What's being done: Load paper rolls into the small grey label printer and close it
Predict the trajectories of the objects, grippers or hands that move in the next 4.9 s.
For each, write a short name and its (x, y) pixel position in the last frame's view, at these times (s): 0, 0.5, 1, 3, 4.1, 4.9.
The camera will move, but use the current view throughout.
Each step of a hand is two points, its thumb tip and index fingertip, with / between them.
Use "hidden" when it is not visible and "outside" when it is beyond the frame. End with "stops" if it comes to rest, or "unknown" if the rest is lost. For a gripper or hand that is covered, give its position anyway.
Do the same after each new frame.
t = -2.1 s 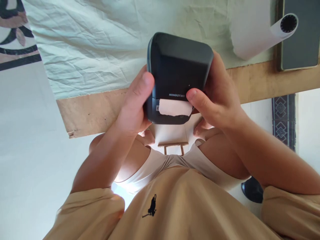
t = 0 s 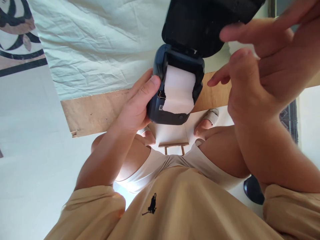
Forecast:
thick white paper roll with narrow core: (179, 81) (184, 92) (266, 51) (209, 70) stops
thin white paper roll with wide core: (260, 38) (260, 38) hidden hidden (243, 54) (207, 76)
right hand: (242, 52)/(263, 29) (187, 102)/(184, 83) (268, 52)/(221, 51) unknown

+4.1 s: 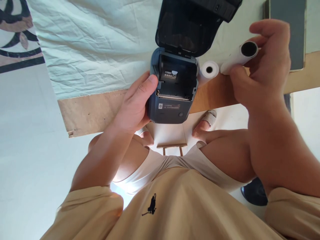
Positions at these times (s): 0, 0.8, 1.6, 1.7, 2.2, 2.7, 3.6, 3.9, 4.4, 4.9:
thin white paper roll with wide core: (239, 57) (205, 78) (173, 80) (172, 81) (176, 86) hidden hidden hidden hidden hidden
left hand: (146, 64)/(172, 76) (162, 77)/(169, 73) (164, 86)/(167, 74) (163, 84)/(167, 75) (172, 103)/(161, 61) (170, 105)/(160, 60) (169, 86)/(167, 80) (163, 87)/(168, 70) (126, 62)/(165, 73) (121, 60)/(164, 71)
right hand: (238, 74)/(243, 34) (200, 87)/(194, 60) (183, 79)/(175, 77) (185, 85)/(177, 82) (203, 98)/(200, 81) unknown

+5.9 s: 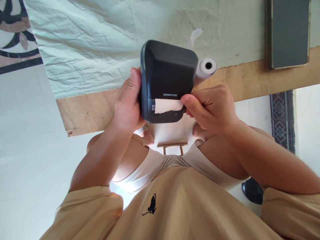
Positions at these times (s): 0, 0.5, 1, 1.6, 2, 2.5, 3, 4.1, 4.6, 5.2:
small grey label printer: (167, 82) (168, 82) (169, 82) (171, 88) (172, 89) (170, 88) stops
thick white paper roll with narrow core: (206, 69) (206, 69) (206, 69) (206, 69) (206, 69) (206, 69) (206, 69) (206, 69) (207, 81) (208, 79)
thin white paper roll with wide core: hidden hidden hidden (174, 82) (175, 83) (176, 85) hidden (237, 46) stops
left hand: (122, 58)/(163, 69) (129, 63)/(160, 73) (129, 58)/(162, 67) (152, 68)/(170, 77) (163, 78)/(171, 80) (159, 71)/(169, 77) (154, 70)/(168, 73) (152, 71)/(171, 71) (153, 72)/(169, 72) (150, 72)/(169, 74)
right hand: (181, 96)/(196, 116) (182, 96)/(195, 116) (176, 102)/(206, 117) unknown

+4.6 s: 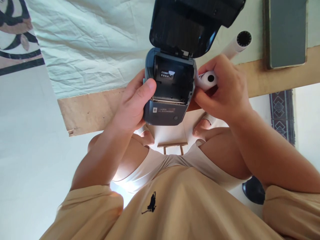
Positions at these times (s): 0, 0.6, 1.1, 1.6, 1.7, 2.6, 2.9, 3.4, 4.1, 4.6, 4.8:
thick white paper roll with narrow core: (206, 81) (207, 79) (208, 79) (208, 79) (207, 78) (185, 79) (180, 72) (168, 84) (171, 87) hidden hidden
left hand: (153, 72)/(168, 72) (149, 72)/(169, 74) (149, 71)/(168, 71) (151, 72)/(168, 69) (148, 73)/(167, 70) (141, 69)/(167, 78) (143, 69)/(166, 71) (143, 72)/(168, 77) (167, 108)/(162, 64) (164, 103)/(159, 64) (159, 88)/(160, 70)
right hand: (199, 90)/(199, 79) (203, 90)/(200, 74) (202, 90)/(201, 75) (202, 88)/(198, 72) (204, 90)/(198, 69) (190, 88)/(176, 55) (179, 84)/(180, 62) (176, 102)/(177, 99) (204, 82)/(208, 62) (182, 100)/(186, 56) (176, 103)/(180, 57)

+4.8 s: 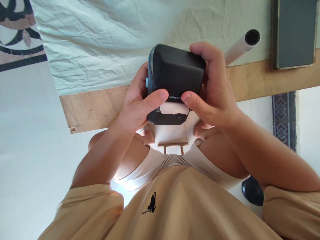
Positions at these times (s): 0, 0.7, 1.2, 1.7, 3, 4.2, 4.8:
small grey label printer: (174, 85) (174, 86) (174, 84) (174, 79) (179, 87) (170, 78) (169, 79)
thick white paper roll with narrow core: hidden hidden hidden hidden (185, 80) (219, 69) (209, 70)
left hand: (166, 85)/(166, 67) (165, 87)/(166, 70) (153, 72)/(165, 66) (137, 58)/(171, 58) (157, 72)/(178, 74) (139, 57)/(170, 74) (141, 57)/(171, 66)
right hand: (182, 101)/(188, 54) (179, 105)/(188, 59) (180, 102)/(188, 54) (183, 99)/(191, 48) (202, 77)/(209, 78) (199, 79)/(211, 79) (205, 82)/(219, 47)

